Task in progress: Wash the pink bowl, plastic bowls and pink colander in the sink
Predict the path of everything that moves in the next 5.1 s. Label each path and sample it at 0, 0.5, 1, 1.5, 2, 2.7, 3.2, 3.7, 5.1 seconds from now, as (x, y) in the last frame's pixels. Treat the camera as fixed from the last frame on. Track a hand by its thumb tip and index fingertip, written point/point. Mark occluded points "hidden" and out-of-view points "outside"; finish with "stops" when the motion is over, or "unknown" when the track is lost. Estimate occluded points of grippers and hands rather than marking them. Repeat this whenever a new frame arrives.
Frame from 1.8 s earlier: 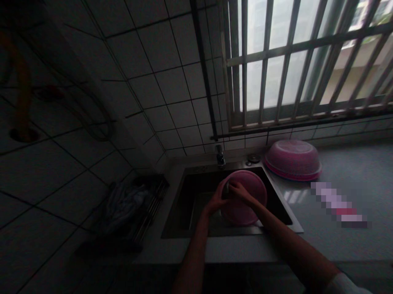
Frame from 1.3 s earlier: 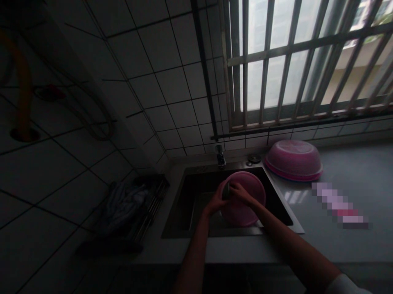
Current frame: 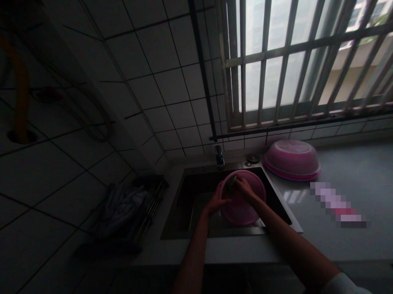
green scrubbing sponge: (232, 181) (231, 182) (230, 182) (231, 182) (233, 182) (222, 196) stops
right hand: (232, 180)/(230, 182) (232, 181)/(231, 181) (233, 181)/(231, 182) (232, 182)/(230, 183) (233, 180)/(232, 181) (225, 198)/(223, 197) stops

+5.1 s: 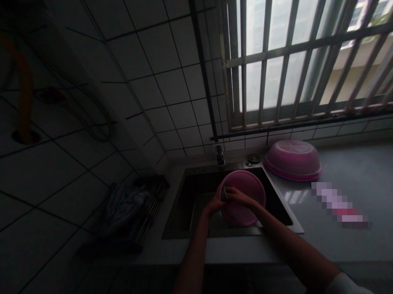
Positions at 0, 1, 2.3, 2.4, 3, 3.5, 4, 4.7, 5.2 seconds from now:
green scrubbing sponge: (224, 194) (224, 196) (228, 186) (225, 191) (223, 195) (223, 195) (223, 195) (233, 183) (233, 180)
right hand: (224, 196)/(221, 196) (226, 197)/(224, 196) (230, 186)/(228, 186) (226, 194)/(225, 193) (223, 198)/(222, 198) (226, 197)/(225, 196) (225, 198)/(224, 198) (233, 183)/(231, 183) (233, 179)/(233, 181)

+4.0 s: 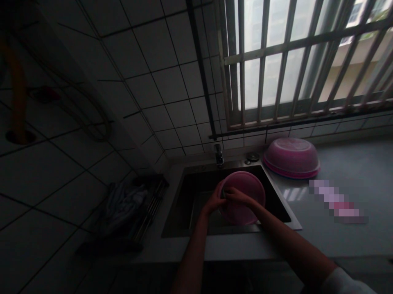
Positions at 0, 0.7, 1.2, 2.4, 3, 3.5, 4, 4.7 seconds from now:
green scrubbing sponge: (222, 194) (232, 181) (232, 178) (223, 188) (224, 190) (224, 192) (224, 190) (231, 181)
right hand: (225, 197)/(223, 196) (232, 182)/(230, 181) (232, 178)/(232, 180) (224, 189)/(223, 189) (226, 192)/(224, 191) (224, 194)/(223, 192) (225, 191)/(224, 190) (232, 181)/(231, 181)

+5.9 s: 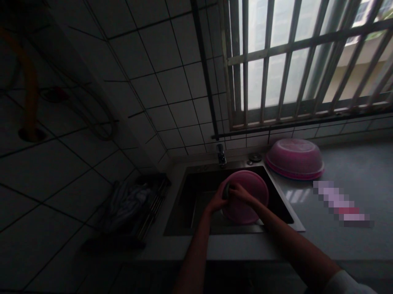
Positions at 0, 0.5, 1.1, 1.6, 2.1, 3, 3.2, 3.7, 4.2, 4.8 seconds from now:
green scrubbing sponge: (226, 190) (225, 193) (230, 184) (232, 184) (231, 185) (227, 188) (233, 180) (231, 184) (231, 181) (227, 193)
right hand: (227, 191)/(226, 190) (224, 197)/(224, 196) (231, 184)/(229, 184) (232, 184)/(231, 183) (232, 186)/(229, 184) (229, 187)/(227, 187) (234, 180)/(233, 180) (232, 184)/(230, 183) (231, 183)/(229, 182) (228, 194)/(227, 193)

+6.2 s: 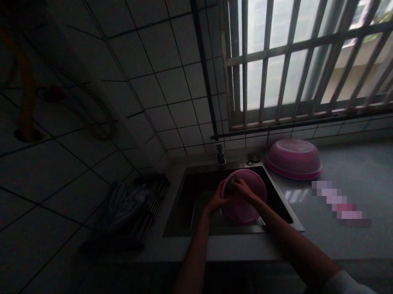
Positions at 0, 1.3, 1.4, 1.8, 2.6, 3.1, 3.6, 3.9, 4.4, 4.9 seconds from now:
green scrubbing sponge: (231, 183) (234, 181) (234, 180) (230, 184) (224, 193) (225, 191) (223, 193) (230, 183) stops
right hand: (230, 184)/(228, 184) (233, 182)/(231, 181) (234, 180)/(232, 179) (232, 183)/(231, 182) (225, 195)/(223, 194) (226, 193)/(224, 192) (224, 198)/(223, 197) (230, 183)/(230, 183) stops

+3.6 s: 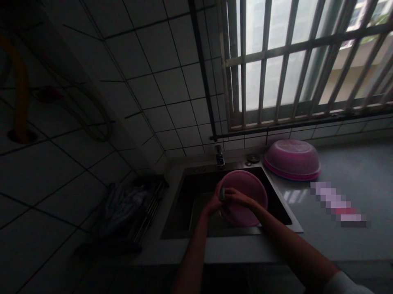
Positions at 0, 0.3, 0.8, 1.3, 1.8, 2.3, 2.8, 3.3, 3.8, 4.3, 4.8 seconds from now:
green scrubbing sponge: (222, 194) (229, 183) (229, 183) (229, 185) (229, 183) (227, 186) (223, 192) (226, 186) (231, 181) stops
right hand: (223, 199)/(222, 198) (229, 184)/(229, 184) (229, 185)/(228, 186) (229, 187)/(227, 186) (229, 184)/(228, 185) (227, 186)/(227, 187) (224, 194)/(223, 194) (227, 188)/(225, 187) (231, 182)/(230, 182) stops

